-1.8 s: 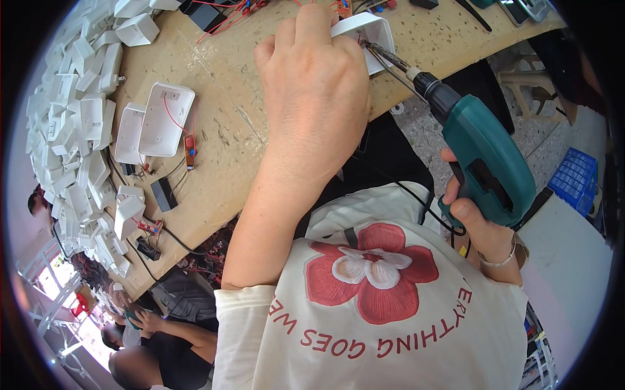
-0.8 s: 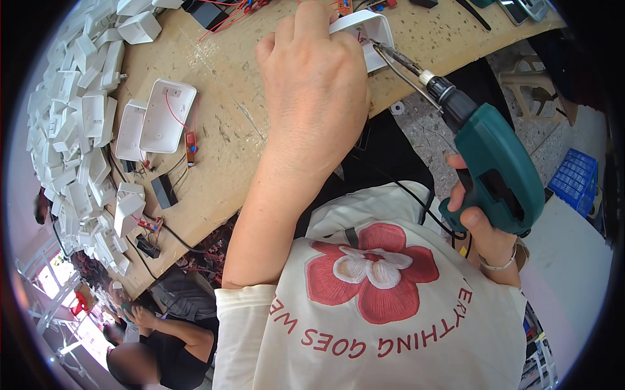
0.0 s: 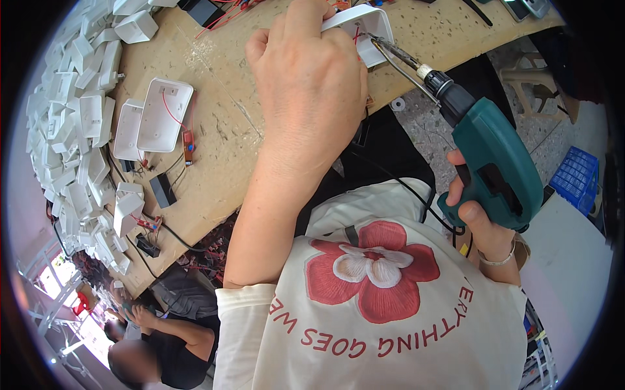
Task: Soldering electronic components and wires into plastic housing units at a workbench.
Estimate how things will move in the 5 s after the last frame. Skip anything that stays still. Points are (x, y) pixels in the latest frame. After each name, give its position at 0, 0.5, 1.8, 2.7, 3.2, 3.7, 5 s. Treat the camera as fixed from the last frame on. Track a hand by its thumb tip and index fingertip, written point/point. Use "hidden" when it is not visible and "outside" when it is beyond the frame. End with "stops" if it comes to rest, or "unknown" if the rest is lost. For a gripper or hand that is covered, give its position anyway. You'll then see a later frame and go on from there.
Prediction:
teal soldering gun: (493, 154) (492, 154) (483, 152) (483, 152) (482, 152) (488, 155) (519, 142)
right hand: (459, 209)/(463, 140) (455, 211)/(457, 151) (441, 207)/(452, 168) (443, 209)/(451, 165) (444, 210)/(456, 154) (443, 220)/(460, 146) (507, 203)/(482, 110)

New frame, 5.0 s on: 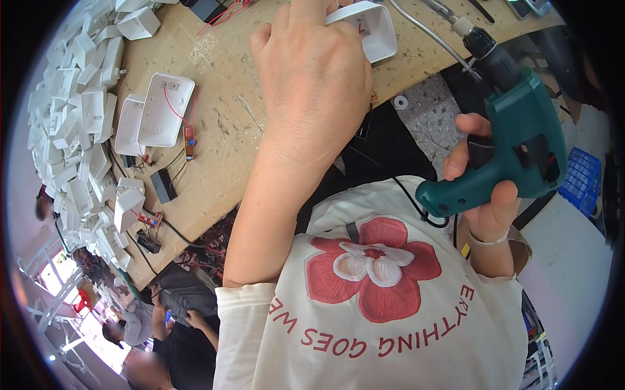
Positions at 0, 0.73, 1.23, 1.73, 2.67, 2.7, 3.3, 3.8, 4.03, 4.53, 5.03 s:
white plastic housing with wired components: (366, 31) (316, 64) (126, 58) (311, 43) (287, 43) (285, 43) (285, 57) (263, 32) (256, 34) (288, 50) (278, 44)
left hand: (354, 53)/(347, 43) (301, 93)/(292, 81) (138, 92)/(129, 85) (292, 76)/(287, 65) (300, 85)/outside (301, 87)/outside (255, 83)/(246, 40) (236, 65)/(249, 37) (213, 59)/(203, 40) (241, 73)/(244, 44) (259, 65)/(239, 43)
right hand: (509, 197)/(483, 105) (515, 200)/(494, 119) (509, 190)/(494, 118) (509, 175)/(498, 113) (510, 180)/(502, 118) (510, 180)/(502, 118) (503, 170)/(495, 112) (509, 168)/(499, 114) (510, 170)/(499, 113) (510, 167)/(498, 108) (506, 170)/(491, 108)

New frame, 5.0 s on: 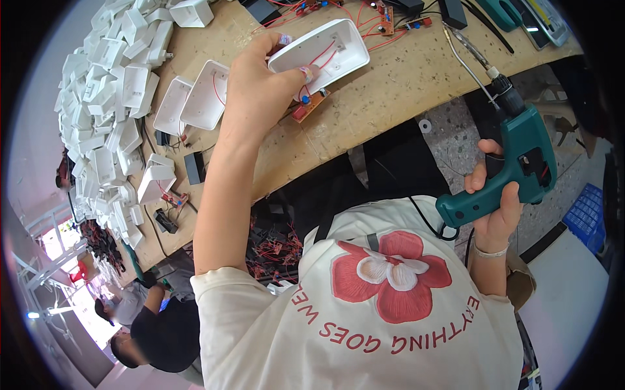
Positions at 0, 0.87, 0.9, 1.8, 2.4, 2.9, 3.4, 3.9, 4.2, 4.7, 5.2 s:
teal soldering gun: (525, 153) (426, 135) (421, 133) (261, 82) (282, 78) (283, 89) (266, 80) (266, 77) (266, 79) (272, 73) (271, 78)
white plastic housing with wired components: (322, 55) (335, 60) stops
black tweezers: (489, 26) (489, 26) (489, 26) (471, 9) (428, 92) (381, 76) (364, 68) (363, 65) (364, 63) (360, 64) (435, 93)
left hand: (306, 70)/(289, 48) (397, 232)/(401, 182) (395, 231)/(398, 183) (300, 152)/(270, 111) (328, 152)/(298, 92) (323, 163)/(307, 112) (330, 160)/(303, 111) (332, 147)/(305, 102) (334, 154)/(305, 105) (331, 151)/(302, 109) (331, 150)/(306, 111)
right hand: (516, 186)/(507, 131) (439, 222)/(398, 125) (438, 220)/(400, 123) (488, 30)/(485, 14) (448, 112)/(437, 77) (404, 103)/(396, 76) (386, 102)/(382, 75) (389, 104)/(381, 75) (393, 101)/(383, 70) (393, 99)/(380, 69) (453, 132)/(450, 93)

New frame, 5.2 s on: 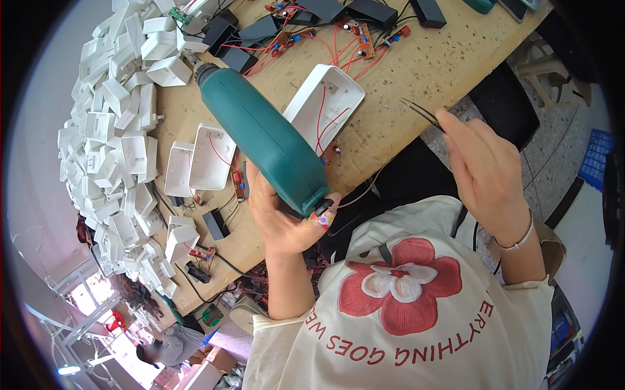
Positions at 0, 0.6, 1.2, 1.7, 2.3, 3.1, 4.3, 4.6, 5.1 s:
teal soldering gun: (263, 136) (268, 142) (268, 143) (266, 145) (265, 146) (269, 142) (271, 152) (270, 151) (269, 144)
black tweezers: (426, 114) (365, 99) (363, 98) (364, 98) (361, 96) (492, 141) (359, 90) (359, 91) (364, 90)
left hand: (337, 193)/(304, 162) (335, 202)/(311, 166) (337, 209)/(313, 169) (334, 209)/(308, 167) (338, 201)/(305, 165) (337, 200)/(311, 167) (340, 208)/(309, 166) (348, 219)/(313, 166) (337, 212)/(313, 171)
right hand: (452, 146)/(442, 111) (401, 131)/(385, 101) (396, 126)/(382, 100) (399, 125)/(385, 101) (396, 122)/(381, 98) (512, 170)/(506, 143) (409, 120)/(381, 89) (406, 121)/(379, 90) (414, 120)/(386, 89)

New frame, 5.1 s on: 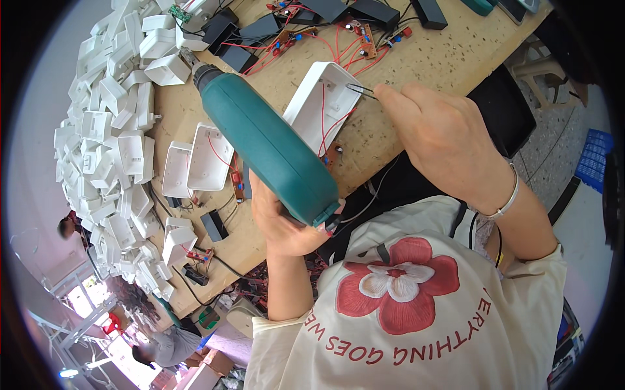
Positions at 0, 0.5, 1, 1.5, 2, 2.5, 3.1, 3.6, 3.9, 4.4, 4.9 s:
teal soldering gun: (269, 144) (251, 149) (245, 164) (419, 190) (508, 143) (519, 141) (503, 122) (502, 102) (427, 71) (398, 73) (441, 62)
white plastic housing with wired components: (321, 105) (321, 105) (321, 105) (321, 105) (321, 105) (321, 105) (321, 105) (321, 105) (321, 105) (317, 108) (307, 116)
black tweezers: (364, 91) (520, 156) (533, 123) (460, 6) (460, 12) (460, 18) stops
left hand: (337, 212)/(313, 171) (340, 210)/(303, 162) (340, 209)/(278, 155) (392, 244)/(369, 217) (449, 218)/(445, 167) (340, 176)/(326, 164) (329, 132)/(322, 126) (339, 148)/(339, 139) (342, 152)/(338, 143) (348, 151)/(346, 145) (339, 152)/(336, 149)
right hand: (413, 121)/(386, 91) (531, 174)/(528, 157) (539, 140)/(540, 122) (471, 18)/outside (474, 268)/(459, 184) (506, 186)/(486, 117) (492, 173)/(471, 108) (429, 168)/(440, 87) (391, 125)/(391, 91) (371, 138)/(371, 115) (393, 136)/(402, 60)

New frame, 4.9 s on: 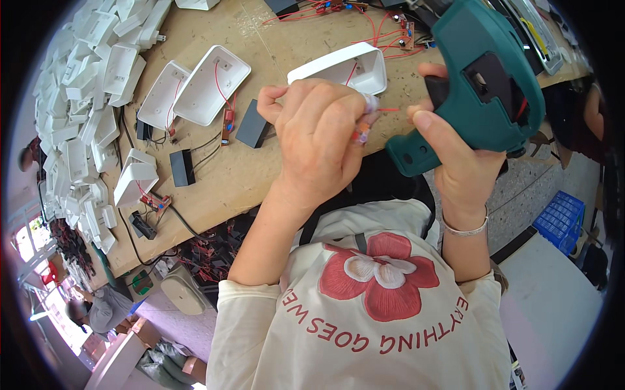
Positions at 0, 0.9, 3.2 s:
teal soldering gun: (483, 73) (505, 203) (463, 102)
left hand: (357, 118)/(363, 111) (321, 97)/(317, 99) (363, 138)/(355, 126)
right hand: (419, 117)/(450, 59) (458, 223)/(474, 179) (401, 141)/(421, 88)

